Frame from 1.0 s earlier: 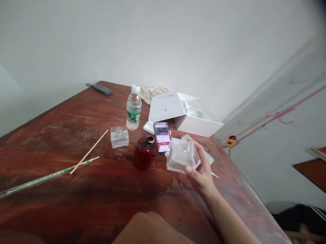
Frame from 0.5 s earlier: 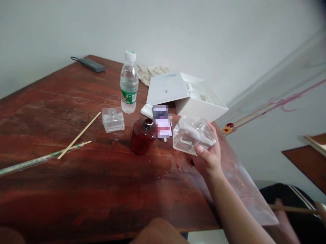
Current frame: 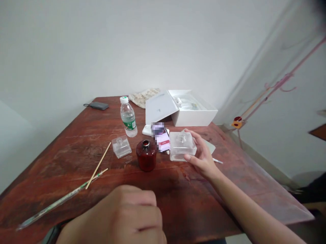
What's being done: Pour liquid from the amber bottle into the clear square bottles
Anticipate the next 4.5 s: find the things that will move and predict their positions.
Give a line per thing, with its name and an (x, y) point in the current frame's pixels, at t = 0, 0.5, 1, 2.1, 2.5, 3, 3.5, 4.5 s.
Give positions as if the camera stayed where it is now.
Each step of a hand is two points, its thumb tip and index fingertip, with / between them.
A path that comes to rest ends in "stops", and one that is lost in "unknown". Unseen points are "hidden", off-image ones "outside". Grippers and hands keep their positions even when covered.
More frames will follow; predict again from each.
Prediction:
amber glass bottle: (147, 156) (147, 156) (147, 156) (143, 161) (143, 162) (145, 164) (144, 165) (146, 167)
large clear square bottle: (182, 146) (180, 149) (177, 152) (174, 154) (174, 156) (173, 158) (175, 158) (176, 160)
right hand: (182, 155)/(184, 133) (179, 160)/(180, 135) (177, 162)/(178, 137) (176, 164)/(177, 141) (176, 168)/(175, 141) (176, 172)/(172, 143) (176, 172)/(172, 141) (178, 173)/(174, 148)

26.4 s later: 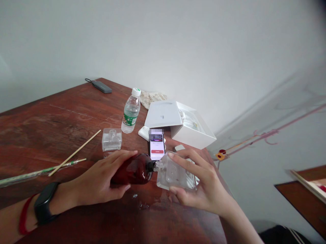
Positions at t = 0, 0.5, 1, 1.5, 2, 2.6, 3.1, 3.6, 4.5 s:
left hand: (124, 181)/(137, 153) (125, 182)/(137, 154) (126, 183)/(137, 154) (128, 186)/(137, 155) (130, 185)/(136, 156) (130, 188)/(135, 156) (130, 192)/(137, 159) (129, 190)/(137, 160) (128, 191)/(137, 158)
right hand: (172, 185)/(166, 156) (172, 185)/(166, 157) (172, 185)/(167, 157) (172, 185)/(167, 158) (170, 187)/(165, 157) (171, 184)/(163, 154) (171, 190)/(164, 160) (170, 186)/(162, 157) (169, 192)/(165, 163)

